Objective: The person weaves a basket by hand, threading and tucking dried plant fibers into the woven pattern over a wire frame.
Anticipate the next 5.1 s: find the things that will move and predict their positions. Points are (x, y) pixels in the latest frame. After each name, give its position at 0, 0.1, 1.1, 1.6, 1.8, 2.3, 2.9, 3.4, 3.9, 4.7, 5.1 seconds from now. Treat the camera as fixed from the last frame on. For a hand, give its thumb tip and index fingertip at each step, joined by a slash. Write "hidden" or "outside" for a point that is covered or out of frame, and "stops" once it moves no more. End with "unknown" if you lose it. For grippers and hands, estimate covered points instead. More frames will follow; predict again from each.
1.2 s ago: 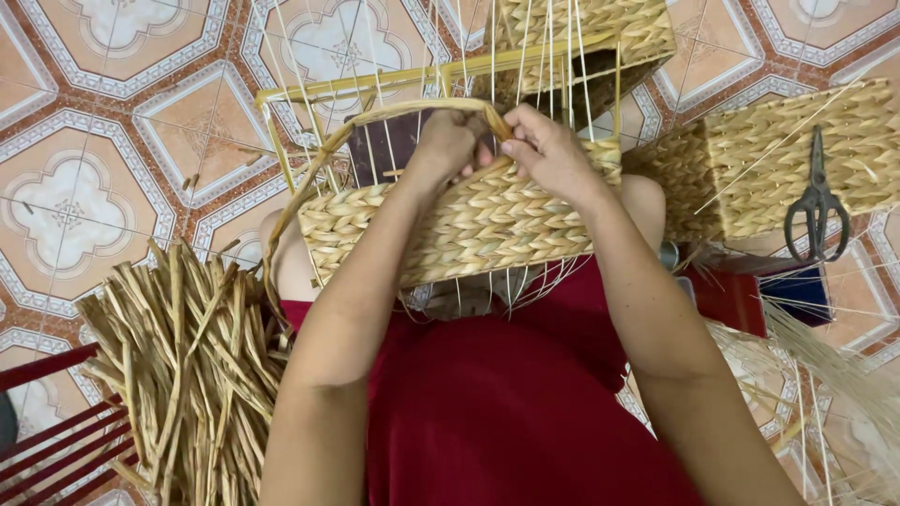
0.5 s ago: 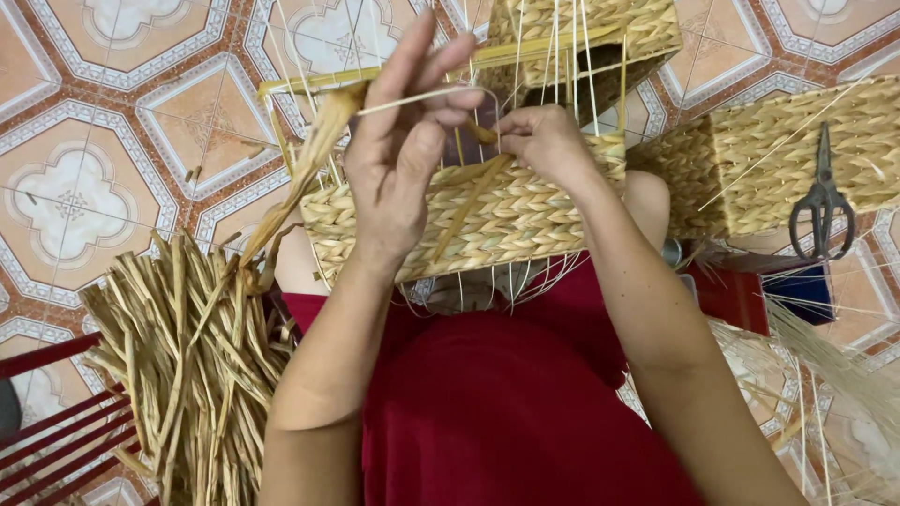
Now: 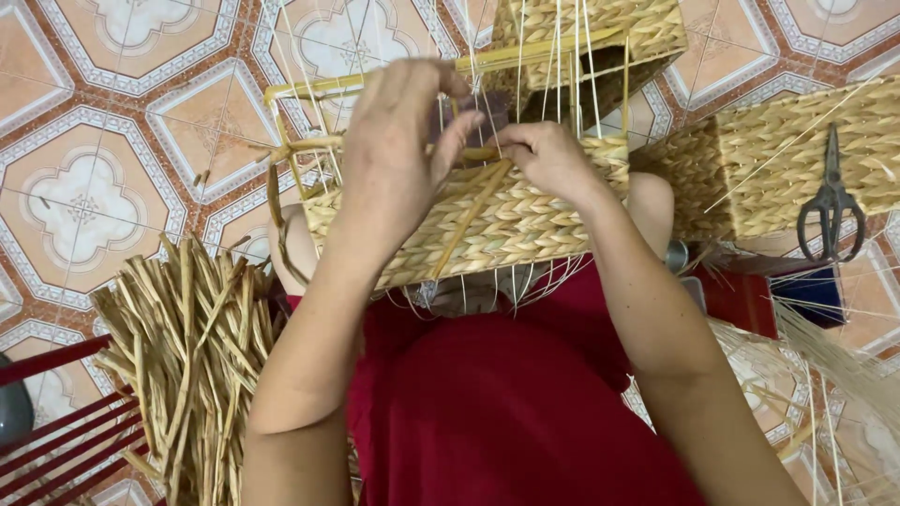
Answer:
long dried fiber strand: (307, 145) (306, 142) (305, 209) (306, 216) (305, 238) (303, 255) (328, 104) (347, 72) (384, 79) (394, 109) (434, 78)
short dried fiber strand: (468, 218) (468, 215) (450, 89) (484, 83) (407, 147) (415, 158) hidden hidden hidden hidden hidden
left hand: (482, 117)/(451, 90) (480, 139)/(456, 116) (476, 120)/(444, 112) (486, 114)/(484, 128) (493, 157)/(497, 133) (451, 185)/(475, 141) (466, 155)/(442, 140) (480, 166)/(455, 148) (446, 121)/(446, 111) (454, 126)/(452, 115) (446, 129)/(449, 119)
right hand: (507, 152)/(494, 148) (509, 153)/(493, 146) (485, 145)/(492, 142) (502, 134)/(502, 130) (487, 145)/(487, 149) (496, 140)/(491, 127) (467, 142)/(474, 138) (481, 144)/(488, 116) (479, 130)/(478, 120) (475, 131)/(480, 78) (483, 77)/(495, 73)

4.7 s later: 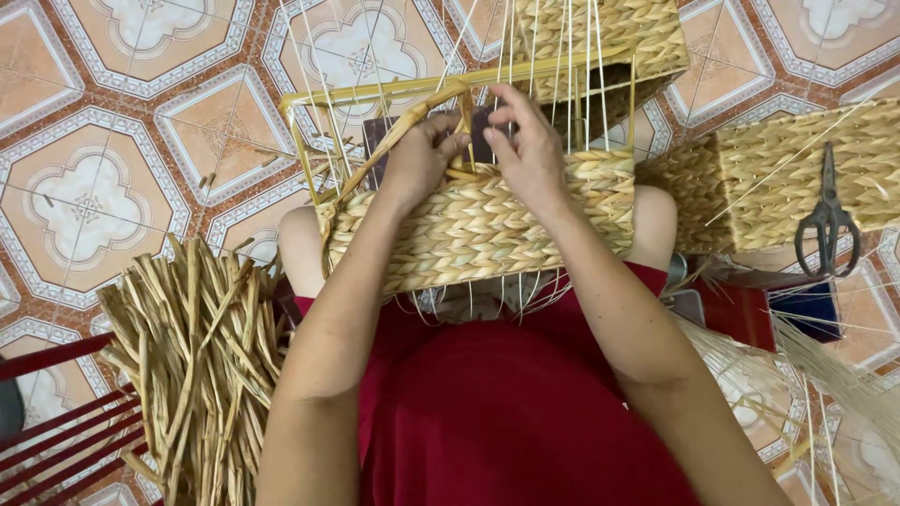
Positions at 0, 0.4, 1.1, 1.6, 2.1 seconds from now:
long dried fiber strand: (408, 119) (448, 91) (534, 107) (534, 110) (528, 124)
left hand: (466, 138)/(464, 127) (458, 140)/(461, 131) (437, 168)/(440, 157) (404, 170)/(413, 178) (399, 204)/(411, 206)
right hand: (487, 143)/(493, 93) (496, 92)/(508, 88) (489, 137)/(491, 131) (489, 143)/(495, 137) (538, 118)/(539, 96)

